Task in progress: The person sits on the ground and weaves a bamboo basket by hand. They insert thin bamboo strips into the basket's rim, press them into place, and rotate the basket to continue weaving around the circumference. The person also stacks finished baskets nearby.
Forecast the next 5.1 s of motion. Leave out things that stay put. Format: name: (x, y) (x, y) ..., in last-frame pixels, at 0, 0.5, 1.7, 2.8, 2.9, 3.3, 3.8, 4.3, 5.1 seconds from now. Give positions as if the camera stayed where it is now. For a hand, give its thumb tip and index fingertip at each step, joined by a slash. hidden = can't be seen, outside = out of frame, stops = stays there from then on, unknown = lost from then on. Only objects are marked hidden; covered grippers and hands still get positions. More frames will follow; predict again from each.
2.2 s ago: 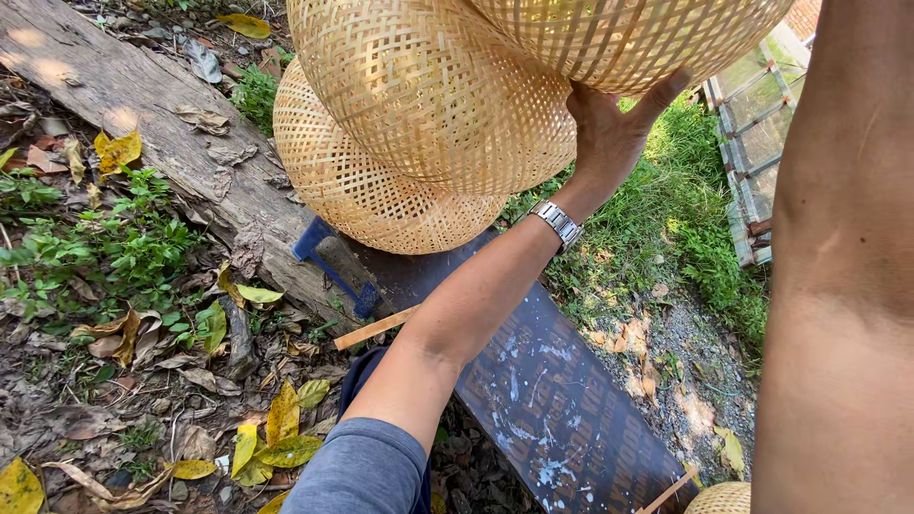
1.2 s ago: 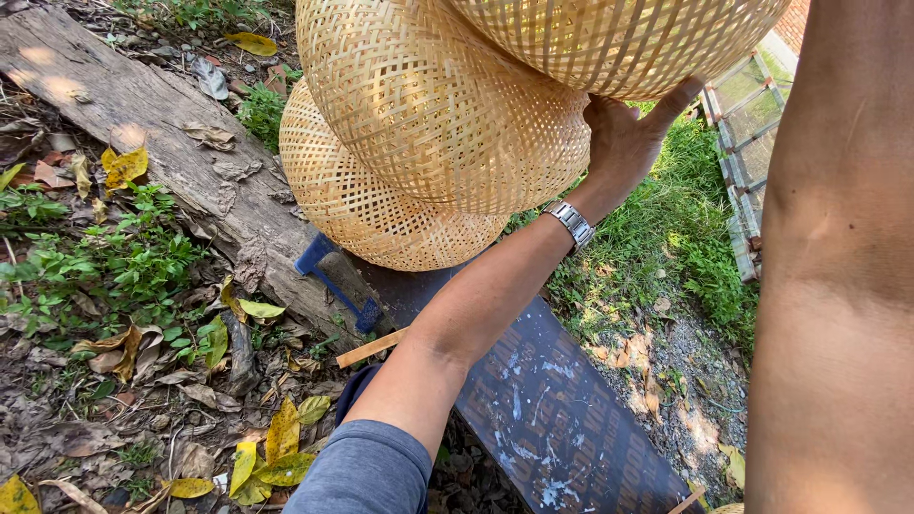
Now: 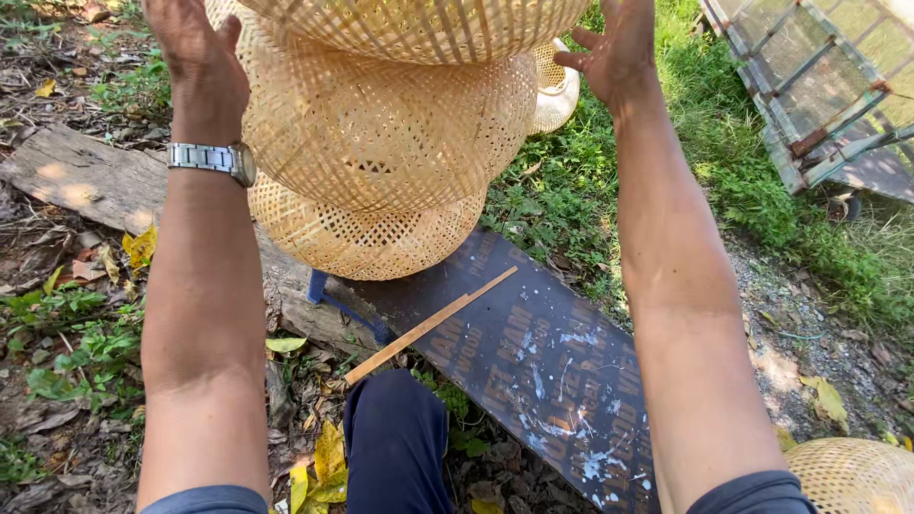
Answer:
round woven bamboo basket: (414, 20) outside outside outside outside hidden hidden hidden hidden
round woven bamboo basket: (850, 480) (850, 480) (850, 480) (850, 480) (850, 480) outside outside (861, 425) (720, 352)
left hand: outside outside (568, 367)/(528, 307) (578, 433)/(554, 371) (572, 424)/(545, 366) (555, 416)/(533, 363) (567, 421)/(551, 373) (690, 372)/(690, 361) (658, 322)/(648, 277)

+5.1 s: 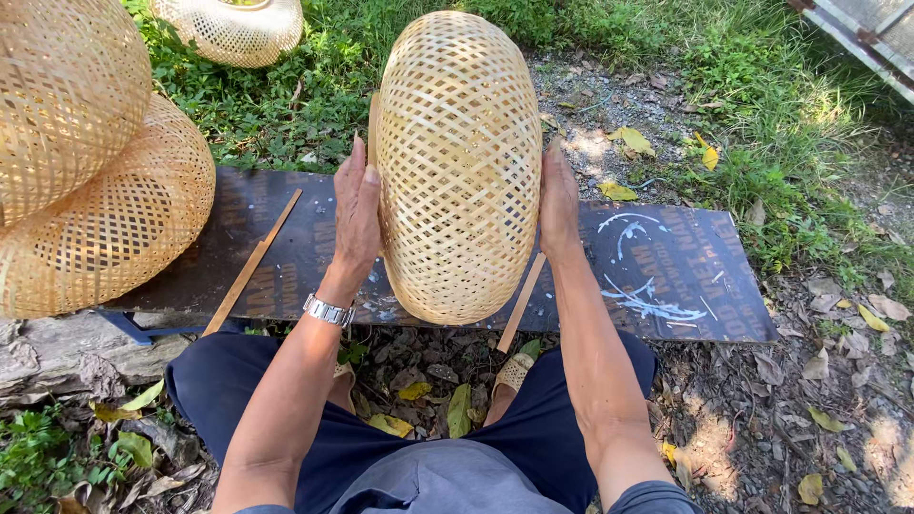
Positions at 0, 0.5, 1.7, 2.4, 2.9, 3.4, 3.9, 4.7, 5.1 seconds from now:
left hand: (373, 172)/(360, 141) (406, 187)/(368, 126) (389, 200)/(342, 142) (424, 252)/(373, 180) (397, 223)/(356, 161) (428, 247)/(375, 179) (437, 249)/(385, 179) (416, 249)/(374, 177) (435, 260)/(385, 183)
right hand: (558, 150)/(529, 141) (549, 196)/(550, 115) (567, 202)/(561, 131) (517, 268)/(556, 175) (537, 240)/(552, 154) (515, 249)/(546, 165) (498, 248)/(526, 163) (507, 254)/(539, 167) (489, 263)/(534, 172)

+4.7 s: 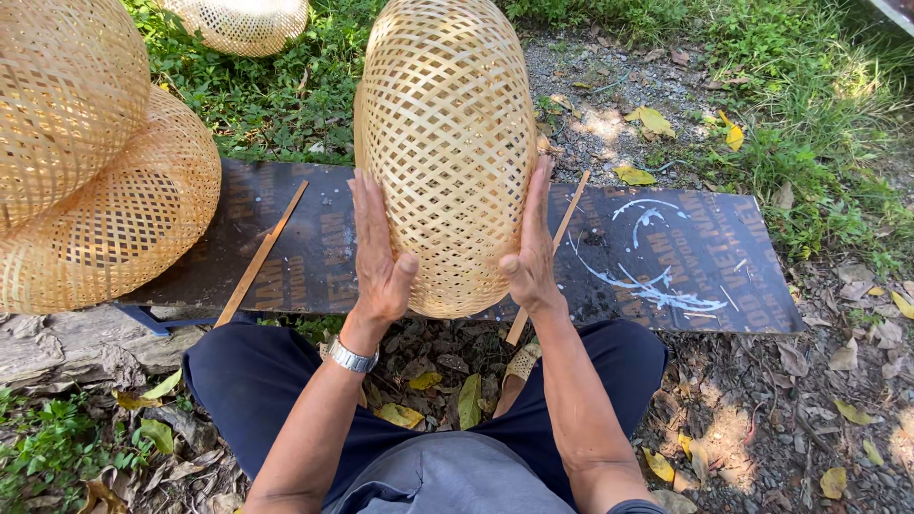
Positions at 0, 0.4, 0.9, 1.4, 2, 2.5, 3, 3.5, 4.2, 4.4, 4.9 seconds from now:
round woven bamboo basket: (447, 153) (445, 153) (444, 155) (440, 148) (445, 156) (444, 159) (434, 149) (433, 153) (426, 151) (417, 143) (417, 150)
left hand: (413, 254)/(369, 178) (433, 266)/(380, 184) (437, 267)/(379, 184) (418, 281)/(357, 210) (426, 260)/(369, 177) (425, 262)/(366, 180) (404, 267)/(343, 195) (412, 262)/(356, 186) (392, 253)/(331, 184) (393, 276)/(331, 212) (409, 264)/(344, 194)
right hand: (509, 260)/(545, 163) (490, 269)/(539, 168) (480, 271)/(532, 171) (494, 275)/(541, 188) (495, 264)/(544, 164) (488, 268)/(538, 166) (499, 276)/(537, 187) (488, 269)/(536, 177) (511, 258)/(530, 167) (505, 278)/(532, 190) (472, 282)/(510, 184)

